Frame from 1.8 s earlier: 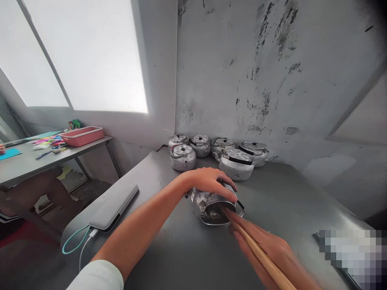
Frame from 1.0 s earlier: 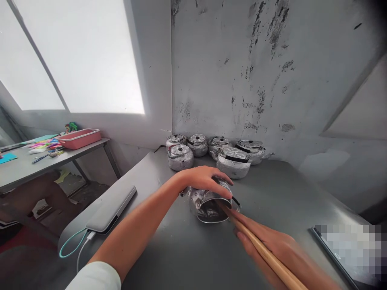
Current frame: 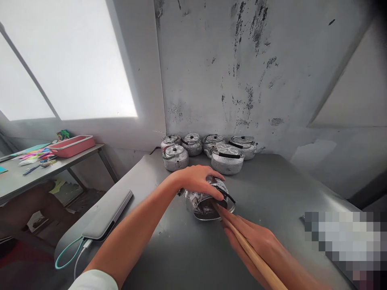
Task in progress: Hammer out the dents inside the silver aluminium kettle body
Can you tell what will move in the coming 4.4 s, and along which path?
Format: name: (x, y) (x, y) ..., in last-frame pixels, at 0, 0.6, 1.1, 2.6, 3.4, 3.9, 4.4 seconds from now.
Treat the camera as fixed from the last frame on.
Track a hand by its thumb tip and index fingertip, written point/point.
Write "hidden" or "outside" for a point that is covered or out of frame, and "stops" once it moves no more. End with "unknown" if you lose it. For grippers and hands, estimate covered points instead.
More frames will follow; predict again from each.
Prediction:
dented silver aluminium kettle: (206, 199) (205, 200) (204, 199) (192, 164) hidden hidden (196, 174)
wooden-handled hammer: (241, 239) (245, 237) (241, 235) hidden (263, 203) (285, 200) (259, 213)
left hand: (223, 200)/(226, 181) (221, 199)/(224, 180) (220, 199)/(224, 181) (180, 145)/(187, 146) unknown

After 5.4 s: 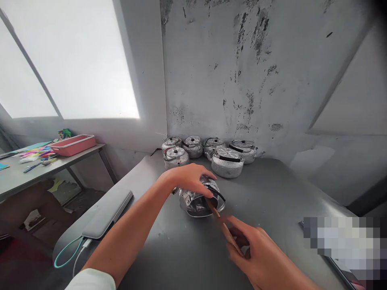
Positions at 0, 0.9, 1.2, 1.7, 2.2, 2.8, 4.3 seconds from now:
dented silver aluminium kettle: (200, 196) (201, 197) (201, 198) (201, 198) (202, 197) (202, 197) (209, 194)
left hand: (214, 197)/(218, 180) (220, 194)/(220, 183) (222, 194)/(221, 184) (221, 194)/(222, 185) (221, 193)/(222, 185) (220, 183)/(221, 183) (204, 178)/(209, 171)
right hand: (230, 243)/(219, 236) (223, 229)/(218, 230) (222, 226)/(221, 230) (222, 220)/(222, 223) (220, 219)/(221, 225) (220, 219)/(219, 227) (214, 217)/(211, 229)

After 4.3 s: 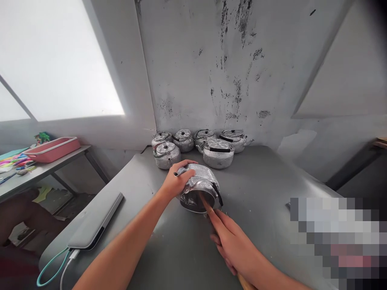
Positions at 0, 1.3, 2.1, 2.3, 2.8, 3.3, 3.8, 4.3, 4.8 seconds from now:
left hand: (194, 172)/(200, 164) (192, 173)/(196, 168) (191, 172)/(196, 167) (191, 173)/(196, 167) (191, 175)/(198, 163) (190, 175)/(201, 177) (190, 175)/(201, 176) stops
right hand: (206, 210)/(204, 221) (209, 212)/(205, 223) (208, 212)/(201, 218) (210, 213)/(204, 223) (211, 216)/(203, 215) (209, 220)/(203, 204) stops

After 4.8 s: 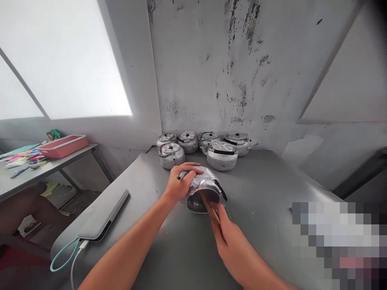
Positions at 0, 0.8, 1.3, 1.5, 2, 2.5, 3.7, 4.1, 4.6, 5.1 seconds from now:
right hand: (214, 216)/(206, 202) (204, 224)/(203, 217) (208, 222)/(202, 215) (207, 220)/(202, 216) (209, 222)/(204, 216) (208, 223)/(204, 216) (210, 222)/(207, 231) (214, 216)/(209, 233) (211, 219)/(212, 239) (211, 215)/(212, 235)

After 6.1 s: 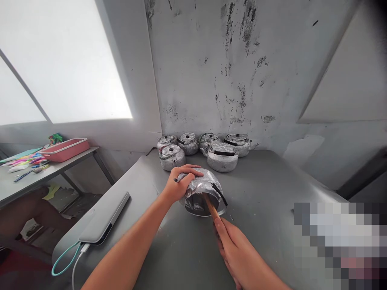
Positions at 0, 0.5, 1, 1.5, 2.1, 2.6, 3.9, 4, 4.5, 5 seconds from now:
wooden-handled hammer: (222, 230) (220, 230) (223, 229) (224, 231) (222, 238) (220, 236) (226, 243) (225, 242) (218, 237) (222, 237)
left hand: (193, 175)/(203, 177) (192, 175)/(203, 176) (193, 176)/(204, 177) (196, 170)/(197, 164) (213, 192)/(213, 169) (218, 200)/(219, 180) (224, 188)/(210, 175) (225, 189)/(211, 173) (223, 187)/(212, 177) (218, 185)/(213, 181)
right hand: (212, 219)/(212, 239) (212, 220)/(213, 240) (213, 219)/(212, 238) (213, 217)/(216, 237) (212, 222)/(207, 229) (215, 222)/(211, 234) (208, 211)/(208, 226) (209, 213)/(207, 227) (208, 217)/(208, 231) (208, 213)/(208, 228)

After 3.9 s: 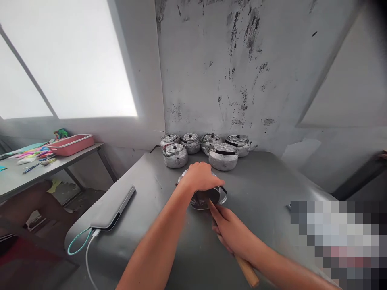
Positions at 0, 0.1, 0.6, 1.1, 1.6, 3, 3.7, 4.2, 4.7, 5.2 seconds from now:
wooden-handled hammer: (225, 231) (224, 231) (218, 226) (222, 226) (221, 225) (224, 225) (221, 223) (220, 222) (217, 231) (219, 234)

